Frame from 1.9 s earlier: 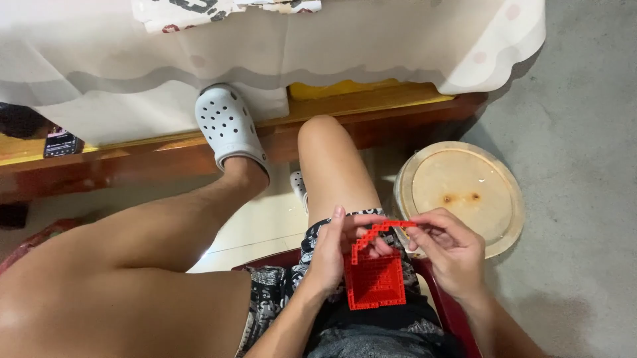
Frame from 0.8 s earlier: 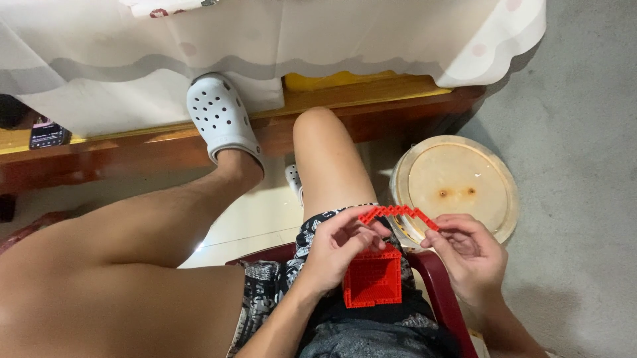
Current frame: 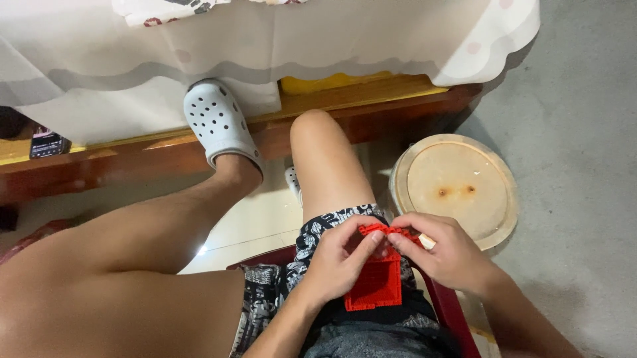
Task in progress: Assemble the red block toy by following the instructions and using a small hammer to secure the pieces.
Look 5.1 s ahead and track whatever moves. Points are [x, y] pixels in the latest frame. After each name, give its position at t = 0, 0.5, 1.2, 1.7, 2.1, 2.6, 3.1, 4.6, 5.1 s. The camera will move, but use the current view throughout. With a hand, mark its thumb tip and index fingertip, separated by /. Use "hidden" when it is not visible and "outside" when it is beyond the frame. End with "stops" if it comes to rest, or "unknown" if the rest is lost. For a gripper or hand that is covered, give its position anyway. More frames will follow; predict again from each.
long red block strip: [390, 231] [387, 232] [387, 231] [393, 235] [393, 235] [402, 224] [389, 247] [373, 231] [369, 227]
short red block segment: hidden hidden hidden hidden hidden [371, 228] outside hidden hidden
left hand: [381, 236]/[387, 232] [380, 235]/[385, 239] [383, 235]/[386, 239] [388, 239]/[389, 236] [388, 237]/[387, 243] [380, 232]/[385, 231] outside [364, 227]/[369, 229] [362, 227]/[370, 221]
right hand: [394, 239]/[391, 231] [390, 238]/[384, 249] [391, 236]/[391, 243] [395, 241]/[417, 253] [395, 241]/[408, 254] [405, 229]/[412, 247] [391, 249]/[371, 256] [376, 236]/[370, 235] [376, 230]/[369, 228]

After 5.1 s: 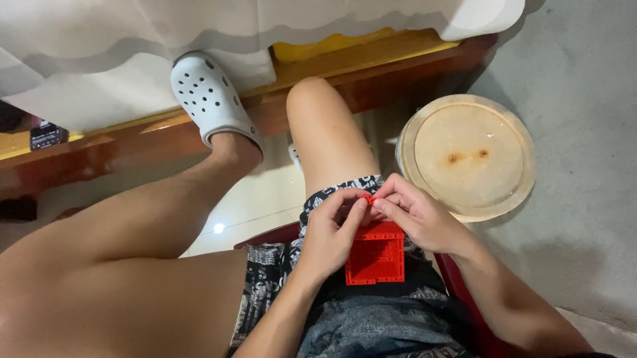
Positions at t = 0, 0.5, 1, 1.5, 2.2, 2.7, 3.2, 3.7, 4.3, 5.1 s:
red block box: [375, 254] [375, 254] [375, 254] [374, 251] [373, 230] [373, 231] [373, 232] [372, 237] [372, 237] [368, 235]
long red block strip: [370, 201] [371, 203] [379, 197] [398, 221] [395, 199] [397, 201] [398, 205] [398, 209] [399, 211] [390, 240]
left hand: [362, 201]/[371, 194] [361, 201]/[368, 195] [349, 198]/[357, 199] [346, 236]/[336, 236] [363, 247]/[377, 222] [383, 262]/[382, 251] [385, 263]/[382, 252] [384, 264]/[382, 257] stops
right hand: [378, 203]/[371, 201] [379, 206]/[374, 202] [382, 201]/[371, 182] [376, 236]/[372, 214] [374, 200]/[369, 194] [374, 203]/[370, 198] [376, 205]/[371, 200] [375, 213]/[373, 205] [374, 215]/[373, 206] [408, 247]/[396, 247]

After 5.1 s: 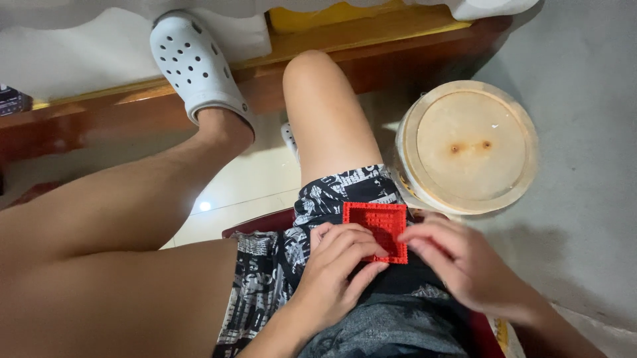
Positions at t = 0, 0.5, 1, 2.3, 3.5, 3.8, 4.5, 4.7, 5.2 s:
long red block strip: [395, 237] [388, 257] [414, 257] [404, 262] stops
left hand: [386, 266]/[385, 254] [383, 263]/[375, 245] [389, 268]/[374, 250] [376, 262]/[369, 257] [376, 262]/[368, 257] [375, 262]/[368, 257] [377, 260]/[372, 255] [377, 262]/[374, 256] [374, 262]/[377, 258]
right hand: [414, 245]/[400, 243] [397, 265]/[388, 253] [394, 263]/[390, 259] [390, 264]/[387, 254] [392, 266]/[388, 260] stops

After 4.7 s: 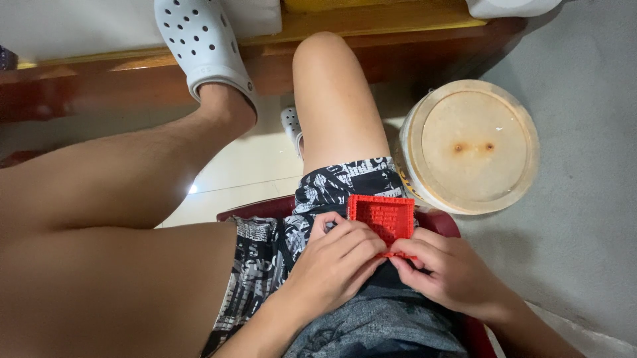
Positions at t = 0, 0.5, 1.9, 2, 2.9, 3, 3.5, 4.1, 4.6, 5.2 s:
long red block strip: [406, 258] [407, 258] [416, 264] [415, 265] hidden hidden hidden hidden hidden [415, 268]
left hand: [386, 255]/[383, 249] [382, 254]/[386, 251] [381, 254]/[376, 236] [381, 255]/[376, 237] [382, 255]/[376, 239] [383, 256]/[376, 240] [383, 254]/[376, 241] [382, 255]/[377, 245] stops

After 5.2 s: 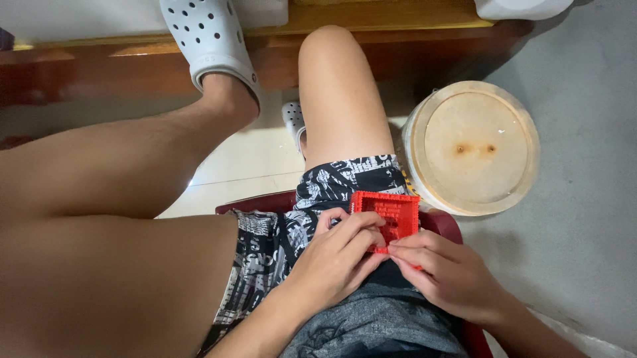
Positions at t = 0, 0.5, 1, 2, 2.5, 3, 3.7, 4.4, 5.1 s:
red block box: [385, 222] [385, 223] [385, 223] [385, 223] [386, 224] [385, 224] [389, 219] [396, 219] [399, 221]
long red block strip: [417, 266] [415, 267] [415, 268] [414, 269] hidden hidden [471, 219] [475, 217] [448, 232]
left hand: [386, 252]/[379, 243] [386, 252]/[378, 243] [385, 251]/[377, 243] [386, 252]/[378, 245] [385, 251]/[377, 246] [385, 250]/[378, 245] [387, 248]/[390, 244] [393, 246]/[391, 246] [394, 249]/[393, 253]
right hand: [395, 258]/[392, 248] [395, 260]/[390, 249] [395, 259]/[390, 248] [395, 256]/[390, 248] [395, 258]/[392, 249] [396, 265]/[393, 260] [480, 185]/[451, 212] [489, 194]/[452, 191] [436, 233]/[421, 190]

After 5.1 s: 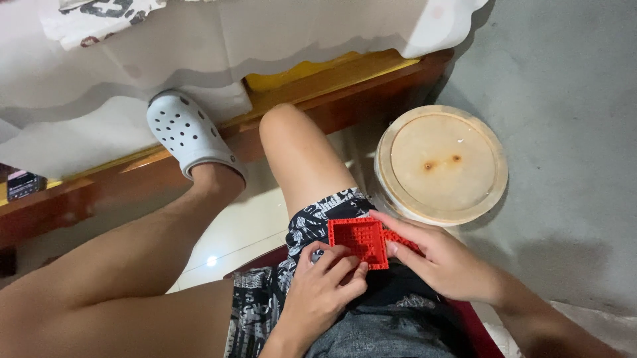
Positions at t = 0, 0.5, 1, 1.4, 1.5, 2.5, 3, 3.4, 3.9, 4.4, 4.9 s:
red block box: [358, 244] [351, 242] [351, 249] [353, 261] [354, 262] [362, 270] [357, 276] [353, 273] [351, 268] [337, 250] [344, 249]
long red block strip: [402, 242] [395, 254] [395, 248] [395, 252] [396, 254] hidden hidden [407, 262] [407, 259] [390, 241] [406, 233]
left hand: [360, 269]/[360, 272] [360, 272]/[357, 262] [354, 270]/[352, 271] [361, 288]/[323, 225] [361, 289]/[324, 225] [362, 313]/[308, 227] [362, 318]/[318, 241] [363, 317]/[292, 237] [362, 312]/[298, 228] [347, 286]/[290, 211] [326, 257]/[333, 238]
right hand: [390, 245]/[371, 213] [377, 260]/[368, 252] [373, 261]/[371, 210] [373, 262]/[363, 230] [373, 264]/[364, 231] [394, 312]/[375, 235] [395, 326]/[371, 238] [392, 322]/[367, 235] [390, 313]/[366, 233] [366, 247]/[355, 208] [383, 247]/[373, 195]

